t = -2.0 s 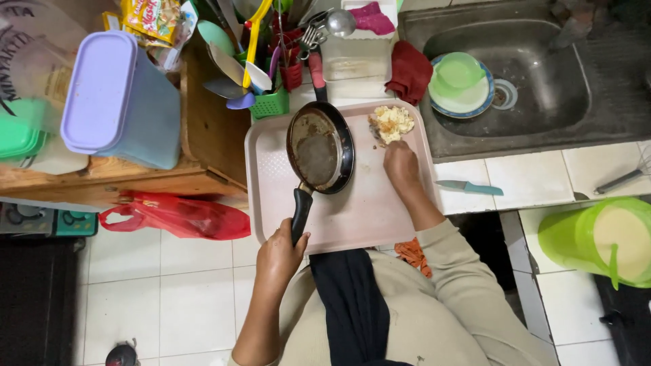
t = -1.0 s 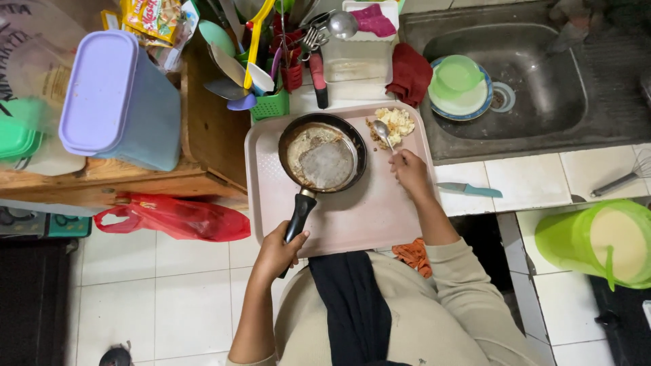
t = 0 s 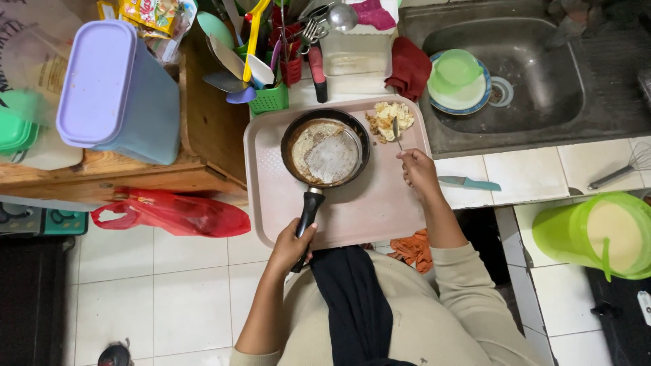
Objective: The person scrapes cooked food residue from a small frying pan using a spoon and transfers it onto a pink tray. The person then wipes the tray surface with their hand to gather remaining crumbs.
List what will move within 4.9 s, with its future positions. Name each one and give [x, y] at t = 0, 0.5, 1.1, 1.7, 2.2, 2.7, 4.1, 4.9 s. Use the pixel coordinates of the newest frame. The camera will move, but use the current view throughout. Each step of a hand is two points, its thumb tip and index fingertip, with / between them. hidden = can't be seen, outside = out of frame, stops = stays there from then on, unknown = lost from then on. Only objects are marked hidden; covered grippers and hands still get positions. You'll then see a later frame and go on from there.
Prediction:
small black frying pan: [324, 154] [327, 150] [322, 149] [336, 160] stops
metal spoon: [400, 145] [363, 135] [356, 131] [362, 178] [334, 176] [346, 184] [330, 185] [321, 188]
left hand: [313, 227]/[313, 230] [329, 213]/[333, 223] [317, 210]/[322, 222] [302, 221]/[299, 225] [299, 209]/[289, 214] [298, 210]/[288, 214] stops
right hand: [403, 153]/[398, 156] [368, 144]/[370, 145] [365, 137]/[367, 139] [375, 175]/[370, 176] [346, 178]/[343, 180] [355, 182]/[356, 186] [338, 184]/[337, 184] [330, 189]/[326, 186]

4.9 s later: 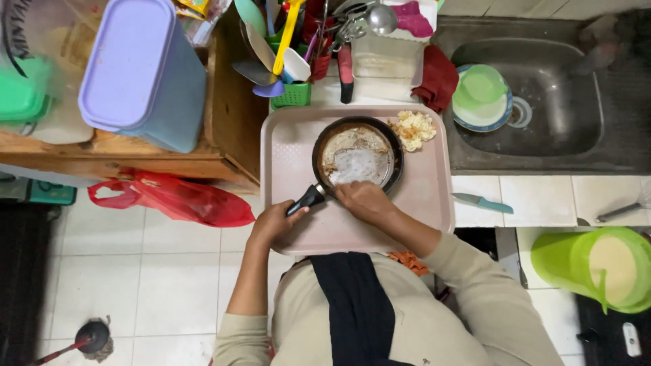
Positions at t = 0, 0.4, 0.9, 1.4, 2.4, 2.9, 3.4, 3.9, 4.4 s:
metal spoon: [335, 190] [335, 176] [339, 190] [335, 174] [331, 184] [327, 177] [364, 174] [345, 178] [380, 177]
right hand: [344, 193]/[340, 189] [342, 183]/[339, 179] [352, 195]/[349, 195] [345, 181]/[344, 181] [340, 186]/[338, 185] [336, 188]/[334, 186] [372, 179]/[369, 179] [361, 181]/[354, 180] [395, 183]/[384, 176]

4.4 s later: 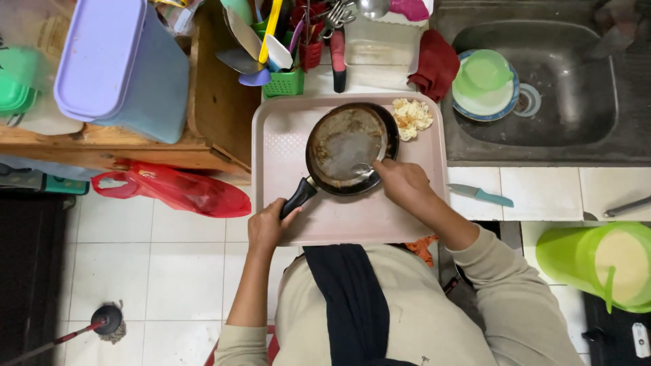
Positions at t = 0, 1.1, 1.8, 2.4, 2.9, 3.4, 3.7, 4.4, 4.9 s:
small black frying pan: [350, 153] [344, 135] [345, 134] [345, 135] [353, 134] [357, 133] [359, 130] [341, 127] [322, 123]
metal spoon: [372, 169] [344, 169] [348, 170] [349, 165] [386, 131] [360, 174] [354, 175] [403, 159] [403, 140]
left hand: [300, 211]/[285, 208] [307, 201]/[289, 198] [306, 200]/[289, 196] [306, 199]/[289, 195] [310, 199]/[290, 194] [315, 196]/[294, 192] [315, 193]/[293, 190] [306, 195]/[287, 195] [289, 197]/[273, 200]
right hand: [387, 175]/[376, 168] [355, 180]/[349, 177] [357, 183]/[350, 179] [358, 174]/[351, 167] [395, 149]/[392, 134] [367, 183]/[357, 171] [365, 185]/[353, 172] [420, 172]/[412, 166] [415, 154]/[408, 145]

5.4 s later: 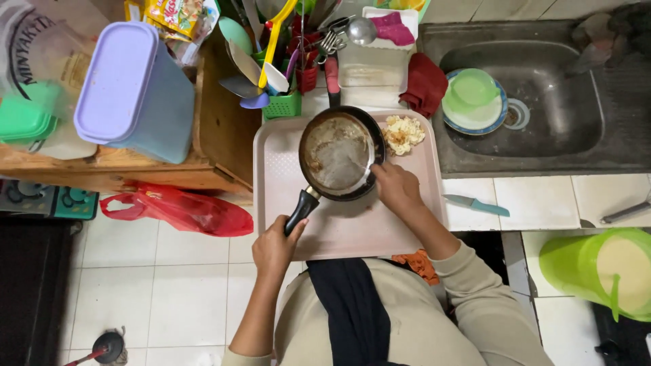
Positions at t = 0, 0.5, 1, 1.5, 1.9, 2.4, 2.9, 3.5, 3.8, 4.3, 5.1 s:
small black frying pan: [340, 157] [349, 166] [345, 165] [343, 163] [339, 159] stops
metal spoon: [371, 163] [343, 183] [344, 191] [332, 178] [325, 171] [329, 180] [322, 182] [318, 175] [315, 178] [317, 165] [314, 160]
right hand: [378, 178]/[373, 172] [358, 189]/[348, 183] [359, 196]/[344, 190] [348, 189]/[333, 180] [344, 177]/[330, 170] [344, 182]/[331, 178] [332, 185]/[325, 183] [324, 181]/[321, 182] [322, 184]/[319, 183] [320, 176]/[318, 173] [319, 167]/[318, 167]

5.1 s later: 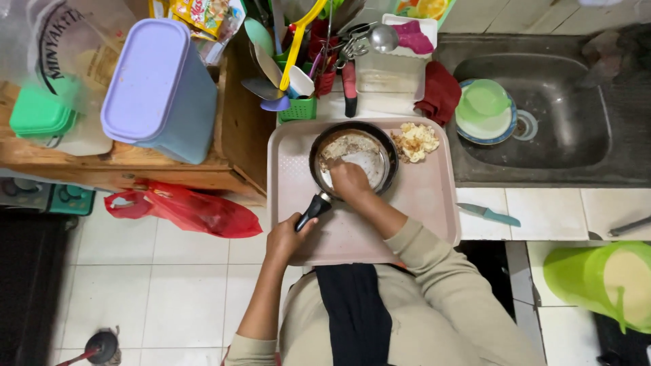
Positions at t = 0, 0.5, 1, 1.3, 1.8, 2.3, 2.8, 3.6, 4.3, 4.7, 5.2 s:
metal spoon: [331, 166] [330, 180] [330, 177] [330, 174] [335, 164] [340, 169] [344, 169] [353, 181] [348, 172] [349, 175] [355, 162]
right hand: [336, 173]/[334, 172] [336, 182]/[337, 180] [335, 177]/[337, 174] [337, 174]/[338, 173] [343, 173]/[343, 173] [347, 175]/[344, 174] [349, 174]/[349, 175] [357, 189]/[357, 189] [356, 180]/[356, 181] [354, 181]/[353, 181] [365, 173]/[366, 175]

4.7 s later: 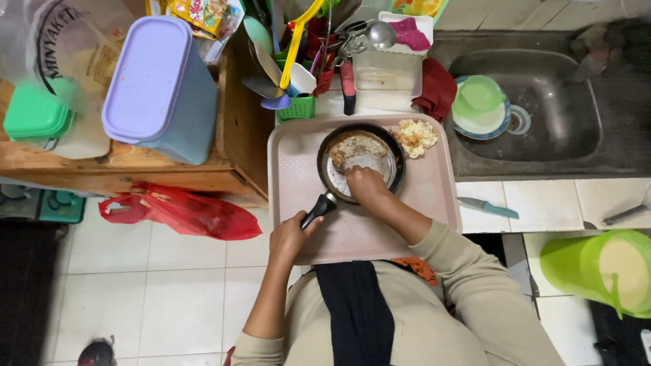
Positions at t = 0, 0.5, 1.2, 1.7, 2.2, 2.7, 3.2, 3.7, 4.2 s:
metal spoon: [349, 172] [354, 159] [360, 151] [352, 165] [348, 160] [348, 161] [371, 147] [357, 160] [355, 154]
right hand: [354, 178]/[353, 177] [364, 169]/[365, 172] [364, 162]/[366, 166] [359, 175]/[357, 174] [357, 173]/[357, 174] [357, 172]/[355, 168] [377, 158]/[376, 160] [367, 168]/[365, 168] [365, 156]/[364, 153]

